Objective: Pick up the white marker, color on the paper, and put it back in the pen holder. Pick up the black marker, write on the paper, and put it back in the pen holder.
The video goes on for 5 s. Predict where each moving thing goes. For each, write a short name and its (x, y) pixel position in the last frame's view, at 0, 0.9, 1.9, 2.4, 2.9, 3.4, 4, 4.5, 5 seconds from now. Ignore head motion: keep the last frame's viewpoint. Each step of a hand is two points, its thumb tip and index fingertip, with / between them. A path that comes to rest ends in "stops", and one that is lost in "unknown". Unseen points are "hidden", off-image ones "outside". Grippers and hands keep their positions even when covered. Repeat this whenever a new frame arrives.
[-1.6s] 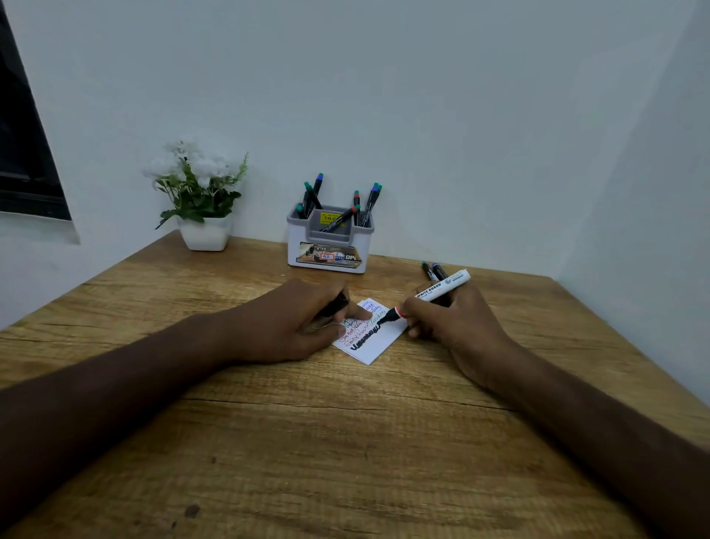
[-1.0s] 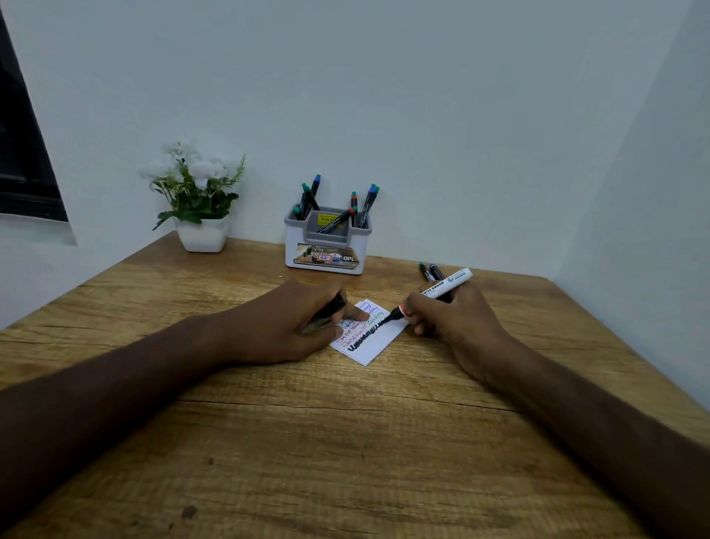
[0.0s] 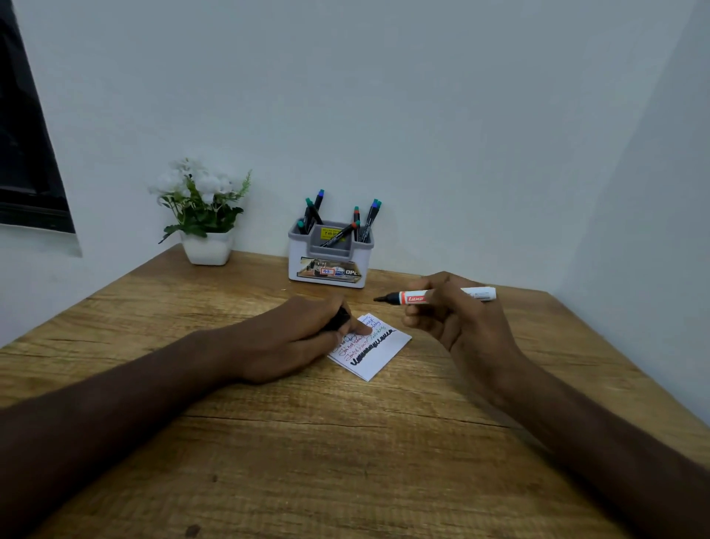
white marker: (435, 297) (400, 307) (361, 167) (359, 224) stops
black marker with green end: (434, 290) (434, 290) (434, 290) (434, 290) (434, 290) (434, 290) (409, 339) (411, 321) (412, 298)
left hand: (347, 330)/(344, 337) (356, 332)/(353, 347) (369, 188)/(366, 194) (368, 207)/(346, 200) (362, 338)/(374, 328) (360, 341)/(379, 328) (370, 342)/(381, 310) (368, 343)/(381, 313) (369, 314)/(367, 325)
right hand: (427, 293)/(417, 298) (389, 311)/(383, 307) (377, 348)/(372, 333) (378, 346)/(371, 329) (425, 312)/(424, 291) (435, 308)/(433, 305) (403, 331)/(404, 335) (414, 328)/(411, 305) (392, 301)/(375, 303)

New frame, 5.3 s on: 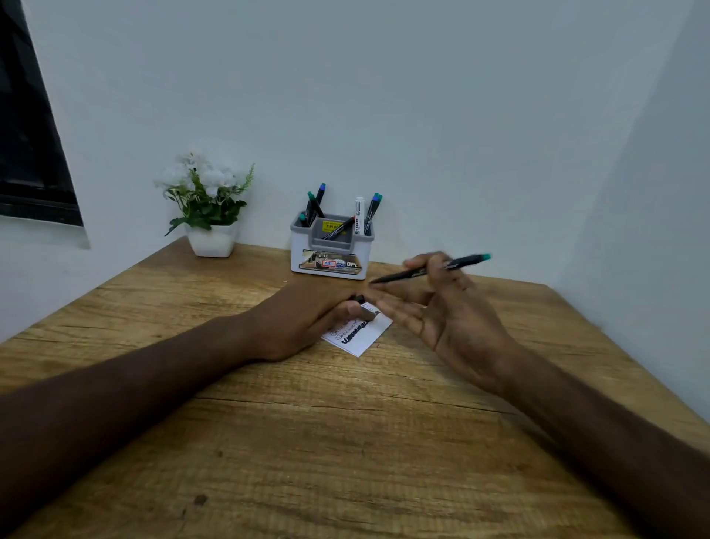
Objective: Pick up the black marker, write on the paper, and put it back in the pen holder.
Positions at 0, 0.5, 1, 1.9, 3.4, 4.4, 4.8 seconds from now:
black marker with green end: (430, 269) (419, 291) (395, 300) (399, 297) (406, 295) (412, 294) (415, 291)
left hand: (360, 300)/(367, 313) (352, 322)/(350, 312) (358, 326)/(353, 315) (358, 325)/(350, 317) (356, 325)/(346, 318) stops
right hand: (429, 259)/(404, 270) (390, 311)/(386, 307) (366, 321)/(361, 321) (372, 319)/(368, 320) (377, 316)/(373, 316) (386, 314)/(380, 312) (389, 311)/(383, 312)

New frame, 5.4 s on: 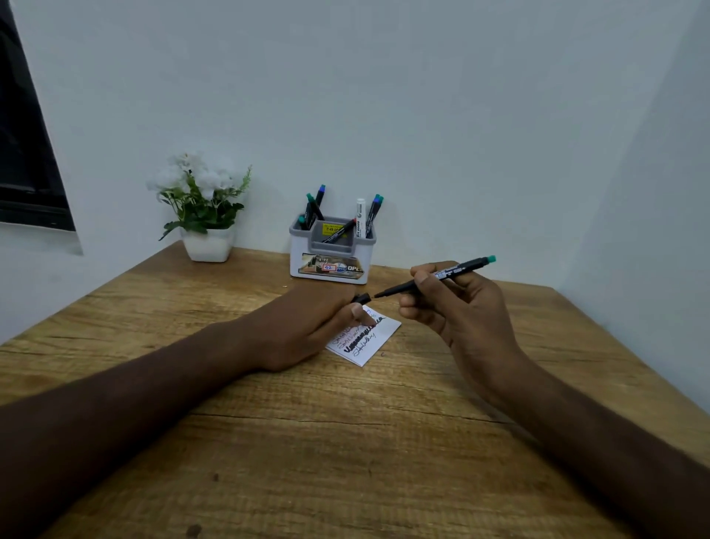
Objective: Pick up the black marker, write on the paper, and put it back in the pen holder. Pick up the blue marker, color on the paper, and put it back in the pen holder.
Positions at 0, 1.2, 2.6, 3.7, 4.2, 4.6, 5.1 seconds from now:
black marker with green end: (436, 277) (344, 241) (299, 210) stops
blue marker: (454, 297) (454, 297) (454, 297) (413, 284) (409, 300) (445, 277) (429, 313)
blue marker cap: (466, 313) (466, 313) (466, 313) (372, 313) (360, 307) (342, 302) (347, 304)
left hand: (361, 304)/(370, 320) (335, 261)/(345, 278) (363, 334)/(373, 323) (386, 321)/(377, 322) (360, 305)/(364, 310) (362, 331)/(359, 320) (363, 350)/(359, 318)
right hand: (424, 277)/(414, 277) (372, 339)/(365, 334) (387, 327)/(381, 317) (389, 294)/(389, 292) (397, 295)/(374, 295) (422, 273)/(404, 277) (398, 323)/(398, 330)

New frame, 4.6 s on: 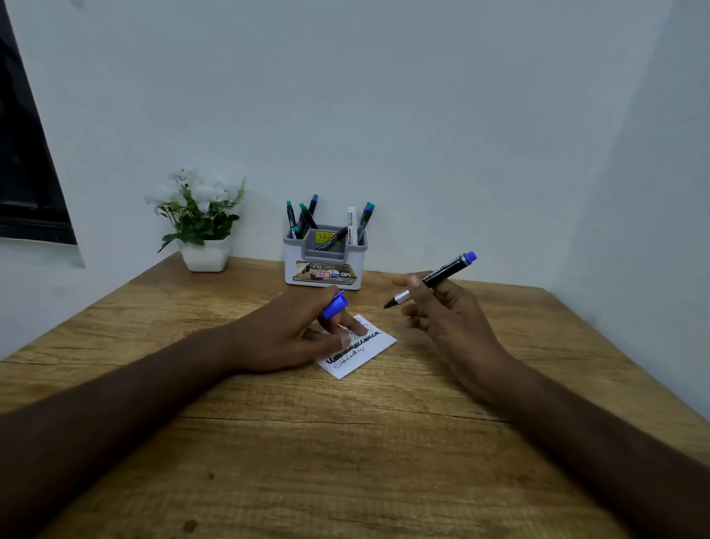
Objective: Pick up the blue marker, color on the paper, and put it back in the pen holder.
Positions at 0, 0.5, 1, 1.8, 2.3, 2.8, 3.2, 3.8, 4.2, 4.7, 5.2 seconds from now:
blue marker: (433, 280) (419, 316) (417, 316) (422, 315) (425, 313) (447, 297) (407, 323) (398, 322) (403, 321) (407, 319) (409, 316)
left hand: (353, 334)/(350, 324) (355, 353)/(350, 321) (355, 354)/(349, 323) (354, 353)/(352, 322) (354, 351)/(350, 324) (343, 353)/(346, 330) (352, 352)/(352, 327) stops
right hand: (409, 277)/(393, 281) (389, 326)/(389, 333) (388, 324)/(387, 330) (395, 324)/(393, 327) (398, 323)/(396, 327) (413, 296)/(408, 304) (373, 346)/(373, 348) (367, 343)/(370, 353) (372, 343)/(376, 353) (375, 342)/(378, 350) (370, 332)/(378, 347)

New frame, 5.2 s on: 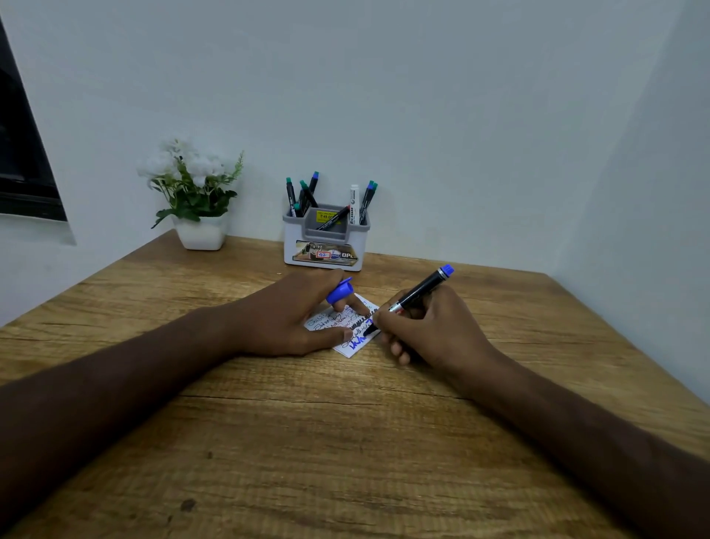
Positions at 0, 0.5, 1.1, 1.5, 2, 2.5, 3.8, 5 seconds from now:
blue marker: (414, 297) (417, 295) (427, 286) (424, 290) (431, 287) (448, 278) (393, 277) (343, 190)
blue marker cap: (339, 291) (339, 291) (339, 292) (339, 291) (340, 292) (340, 293) (350, 297) (339, 222)
left hand: (352, 333)/(349, 313) (352, 333)/(345, 311) (352, 334)/(349, 313) (353, 333)/(352, 310) (352, 334)/(344, 310) (355, 330)/(346, 311) (355, 304)/(357, 313) (348, 198)/(324, 207)
right hand: (372, 313)/(381, 328) (382, 313)/(385, 325) (394, 304)/(399, 314) (393, 306)/(396, 317) (400, 303)/(403, 313) (414, 291)/(414, 303) (377, 281)/(370, 290) (371, 336)/(362, 315)

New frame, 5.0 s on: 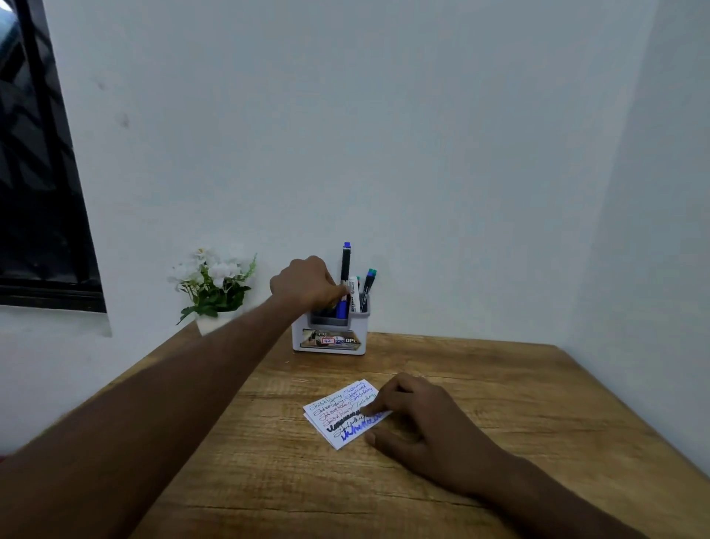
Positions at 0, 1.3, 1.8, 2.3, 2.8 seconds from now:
blue marker: (344, 280) (345, 302) stops
left hand: (349, 288)/(328, 296) (350, 415)/(355, 394) (345, 427)/(354, 407) (334, 420)/(339, 379) (331, 411)/(325, 378)
right hand: (368, 434)/(361, 408) (364, 421)/(366, 422) (372, 423)/(386, 387) (380, 418)/(393, 381) (380, 417)/(398, 383)

